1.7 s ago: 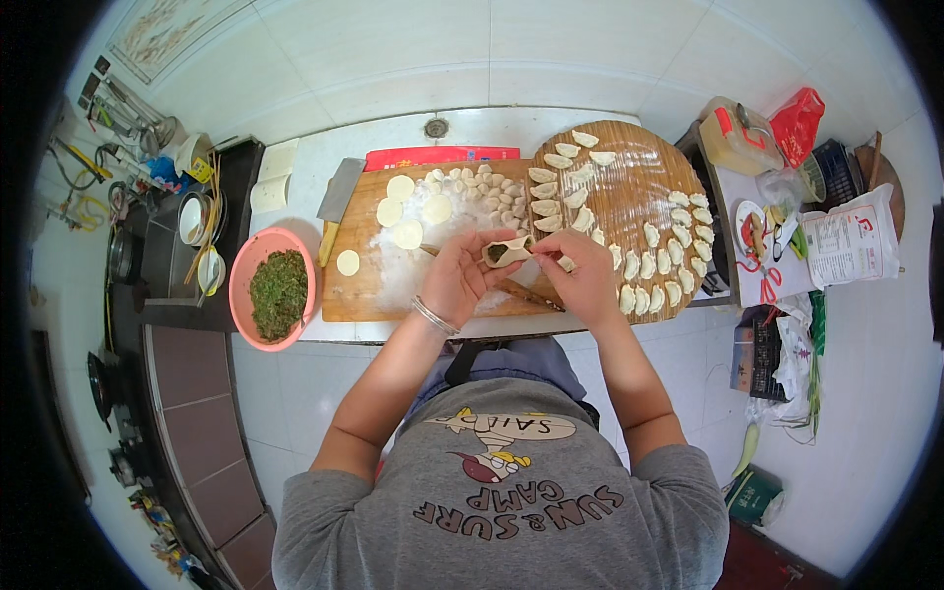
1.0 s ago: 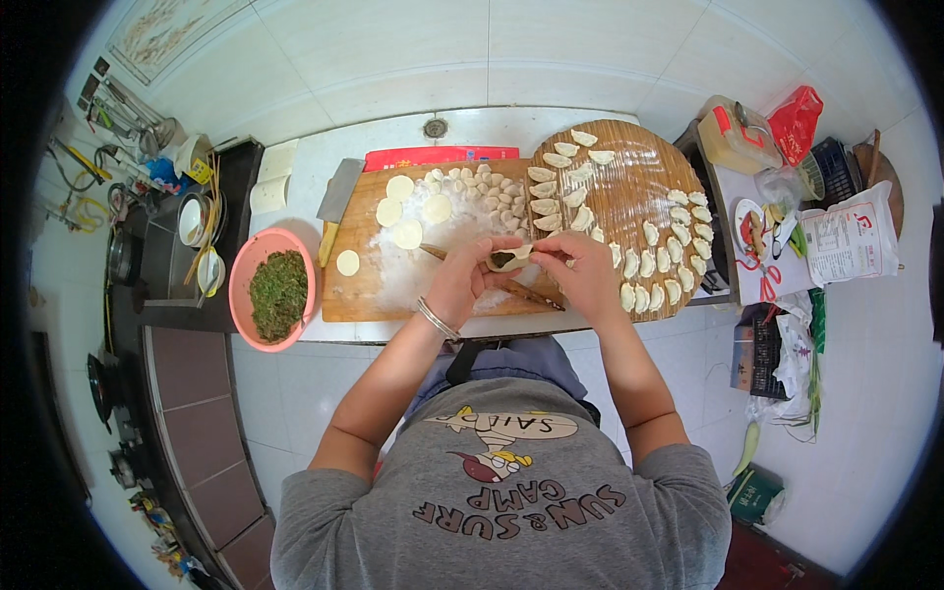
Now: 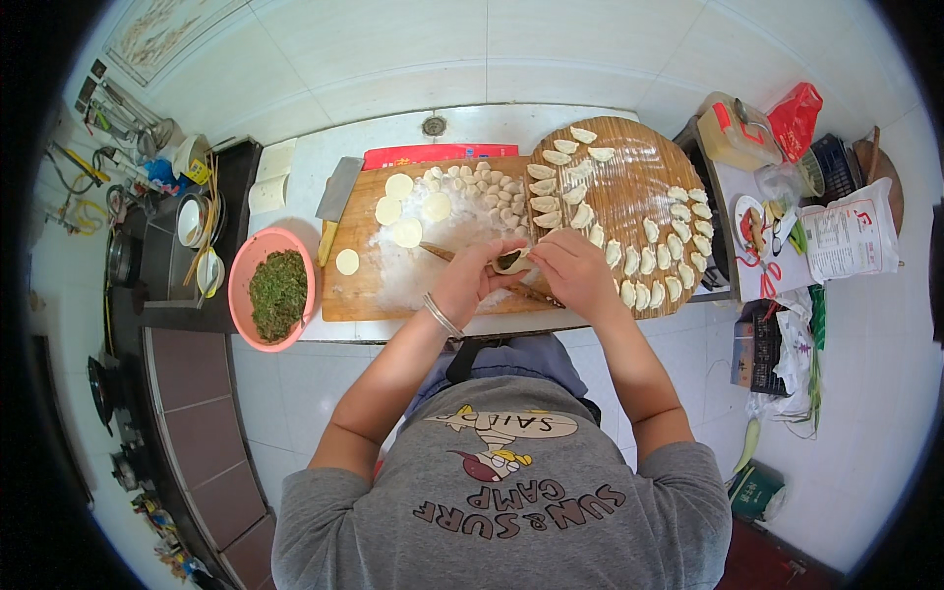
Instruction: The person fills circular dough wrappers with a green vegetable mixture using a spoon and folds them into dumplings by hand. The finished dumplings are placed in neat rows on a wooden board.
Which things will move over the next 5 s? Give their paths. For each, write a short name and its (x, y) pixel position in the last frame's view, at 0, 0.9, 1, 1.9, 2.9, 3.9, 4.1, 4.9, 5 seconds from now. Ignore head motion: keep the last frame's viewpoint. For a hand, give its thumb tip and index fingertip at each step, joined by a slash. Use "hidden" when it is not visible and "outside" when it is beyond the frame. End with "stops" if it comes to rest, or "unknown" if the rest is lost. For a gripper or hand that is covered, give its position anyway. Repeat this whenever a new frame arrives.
pleated dumpling with green filling: (512, 261) (509, 271) (511, 270) (528, 262) (532, 276) (534, 284) (535, 286) (519, 240) (523, 240)
left hand: (492, 239)/(522, 240) (506, 245)/(532, 250) (507, 245)/(531, 251) (503, 236)/(539, 241) (505, 241)/(544, 256) (503, 236)/(546, 266) (502, 236)/(548, 268) (465, 214)/(527, 215) (469, 214)/(530, 215)
right hand: (534, 262)/(535, 249) (528, 279)/(526, 268) (530, 277)/(528, 269) (538, 256)/(537, 247) (539, 264)/(533, 251) (540, 273)/(526, 263) (541, 274)/(528, 264) (548, 270)/(545, 259) (550, 264)/(550, 253)

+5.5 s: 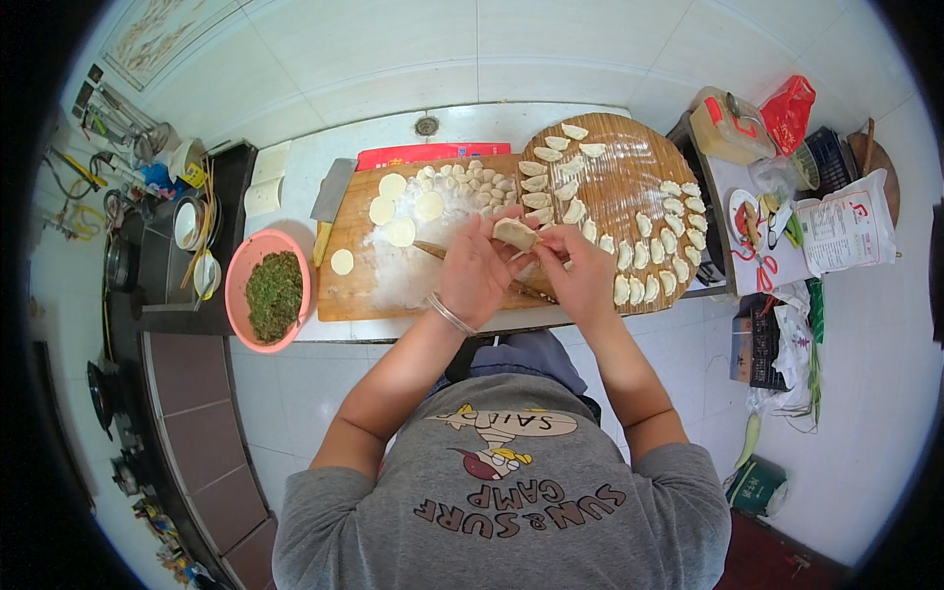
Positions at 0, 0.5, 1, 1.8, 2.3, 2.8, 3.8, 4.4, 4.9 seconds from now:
pleated dumpling with green filling: (515, 235) (521, 240) (524, 245) (533, 255) (537, 259) (548, 268) (597, 263) (633, 217) (622, 217)
left hand: (470, 214)/(521, 209) (480, 215)/(531, 217) (486, 211)/(539, 222) (505, 218)/(551, 230) (514, 219)/(554, 234) (545, 229)/(571, 250) (587, 231)/(607, 259) (583, 222)/(590, 239) (413, 263)/(417, 271)
right hand: (545, 248)/(546, 235) (553, 252)/(551, 243) (558, 254)/(552, 248) (561, 258)/(553, 251) (567, 255)/(562, 246) (562, 259)/(559, 246) (606, 264)/(606, 247) (626, 225)/(631, 214) (562, 208)/(568, 193)

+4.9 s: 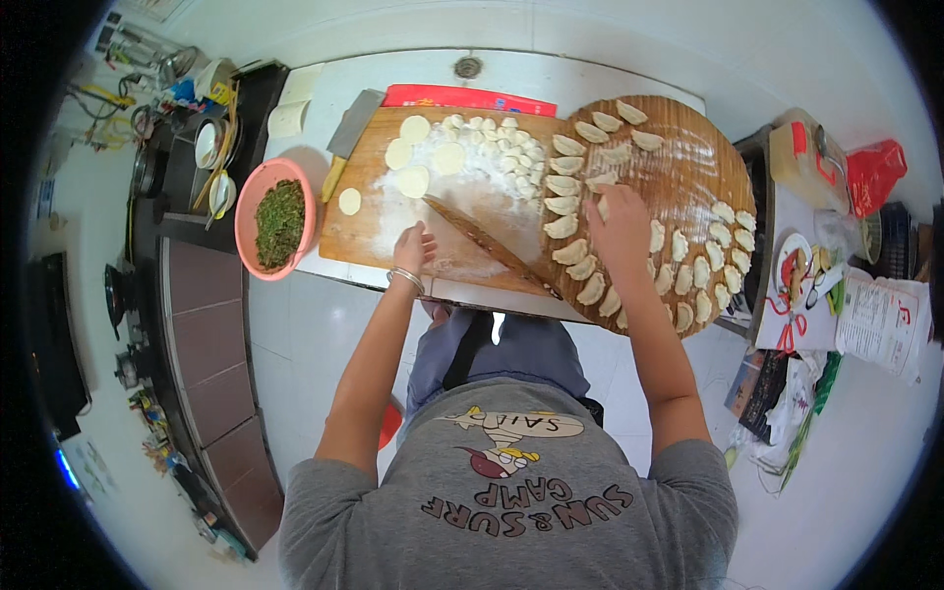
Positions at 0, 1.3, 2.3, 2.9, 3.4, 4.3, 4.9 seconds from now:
round dough wrapper for a dumpling: (413, 181) (267, 268) (267, 274) (268, 270) (265, 271) stops
left hand: (419, 219)/(425, 226) (265, 268)/(271, 257) (261, 274)/(271, 263) (259, 268)/(271, 258) (258, 269)/(269, 259) (254, 270)/(264, 262) unknown
right hand: (589, 204)/(601, 189) (313, 265)/(306, 253) (299, 239)/(303, 239) (304, 241)/(303, 240) (301, 238)/(302, 237) (289, 248)/(293, 249) (290, 249)/(293, 248)

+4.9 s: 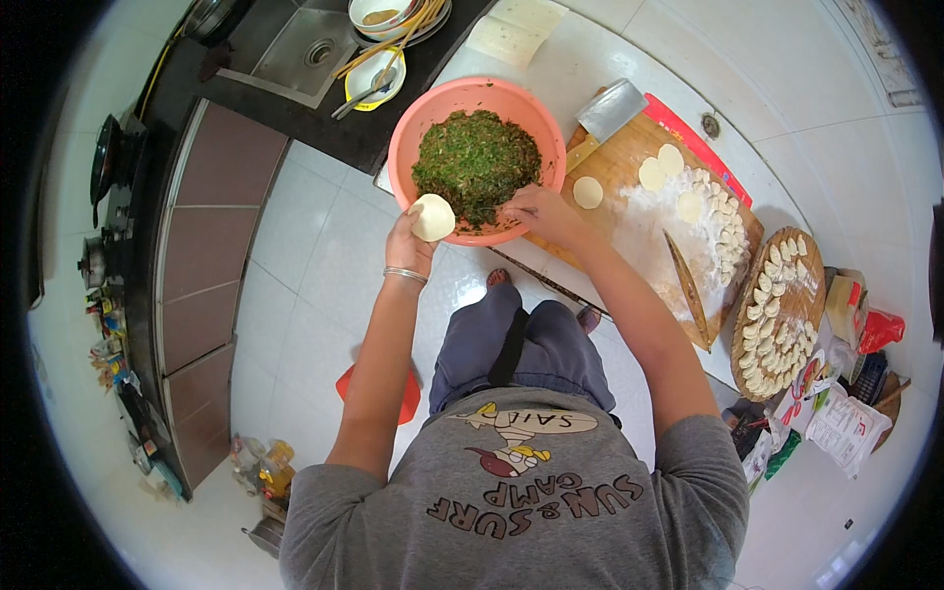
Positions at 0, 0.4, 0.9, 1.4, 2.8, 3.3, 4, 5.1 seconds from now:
round dough wrapper for a dumpling: (427, 217) (424, 215) (464, 192) (462, 196) (460, 192) (473, 185) (478, 185) (721, 290)
metal spoon: (501, 208) (511, 195) (512, 194) (509, 210) (513, 202) (545, 180) (527, 183) hidden
right hand: (509, 214)/(507, 212) (532, 180)/(524, 186) (549, 221)/(534, 206) (549, 249)/(541, 229) (535, 218)/(526, 201) (579, 204)/(568, 192) (560, 180)/(546, 180) (727, 319)/(733, 315)

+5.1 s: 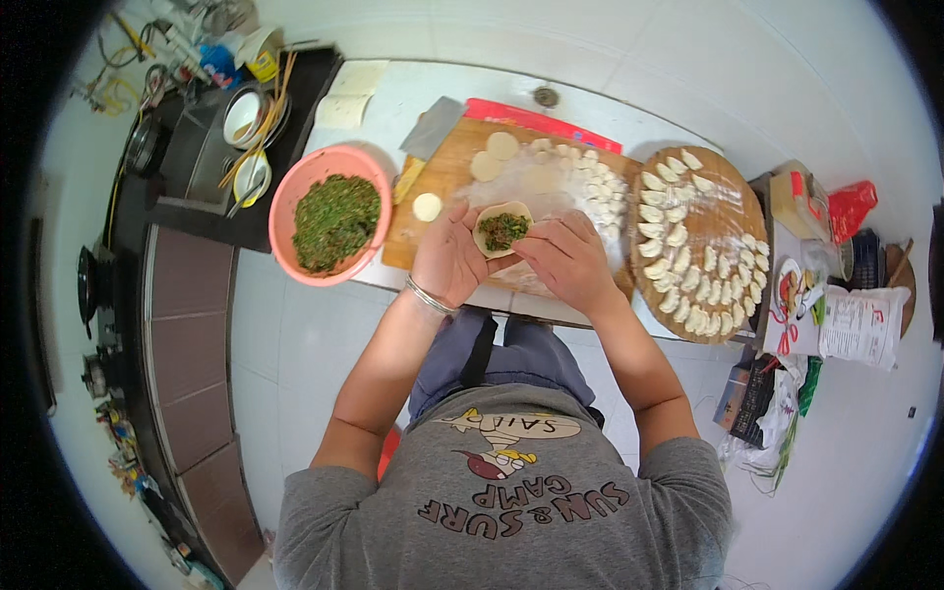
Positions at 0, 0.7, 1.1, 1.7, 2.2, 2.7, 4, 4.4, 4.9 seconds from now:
round dough wrapper for a dumpling: (503, 230) (668, 276) (686, 271) (681, 273) (677, 275) (676, 276) (683, 269) (681, 274) (682, 284)
left hand: (460, 202)/(507, 201) (660, 247)/(679, 255) (667, 238)/(685, 246) (664, 245)/(682, 254) (660, 248)/(679, 256) (663, 252)/(679, 259) (665, 249)/(686, 253) (671, 255)/(689, 259) (673, 259)/(687, 263)
right hand: (530, 255)/(524, 247) (690, 278)/(695, 273) (715, 268)/(722, 256) (696, 286)/(706, 277) (697, 285)/(703, 279) (698, 281)/(705, 273) (697, 285)/(703, 276) (692, 281)/(695, 271) (696, 288)/(697, 277)

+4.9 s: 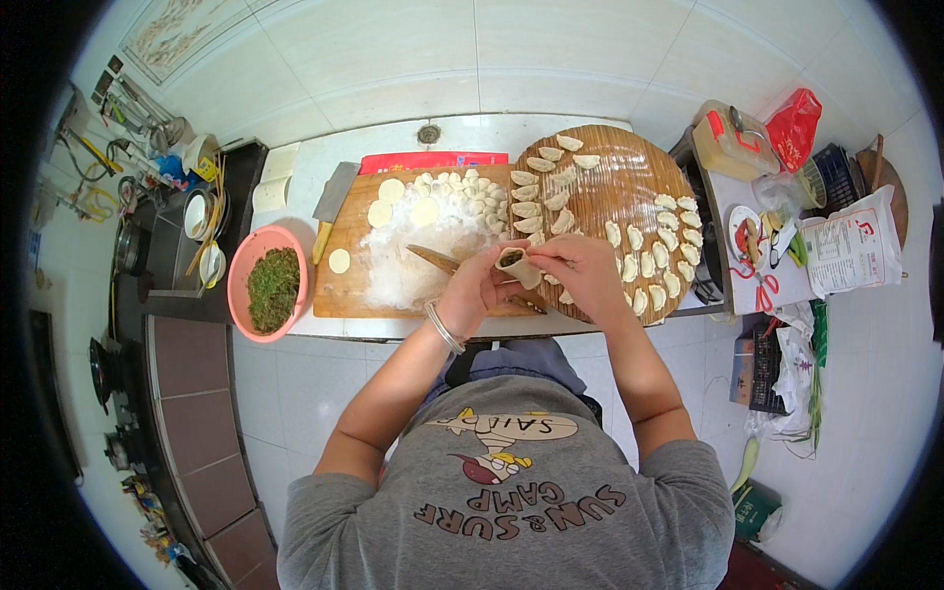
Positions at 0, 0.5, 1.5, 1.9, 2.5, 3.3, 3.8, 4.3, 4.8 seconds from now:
round dough wrapper for a dumpling: (518, 265) (522, 269) (520, 272) (520, 269) (525, 280) (527, 285) (526, 284) (522, 271) (506, 246)
left hand: (493, 244)/(528, 243) (496, 245)/(531, 246) (505, 251)/(535, 251) (501, 246)/(534, 251) (507, 251)/(537, 253) (497, 242)/(542, 263) (494, 241)/(543, 265) (479, 235)/(534, 247) (452, 221)/(514, 217)
right hand: (534, 265)/(534, 254) (533, 265)/(533, 254) (523, 273)/(527, 260) (529, 271)/(532, 257) (530, 270)/(532, 260) (537, 278)/(528, 261) (534, 282)/(522, 263) (533, 260)/(531, 248) (552, 257)/(546, 241)

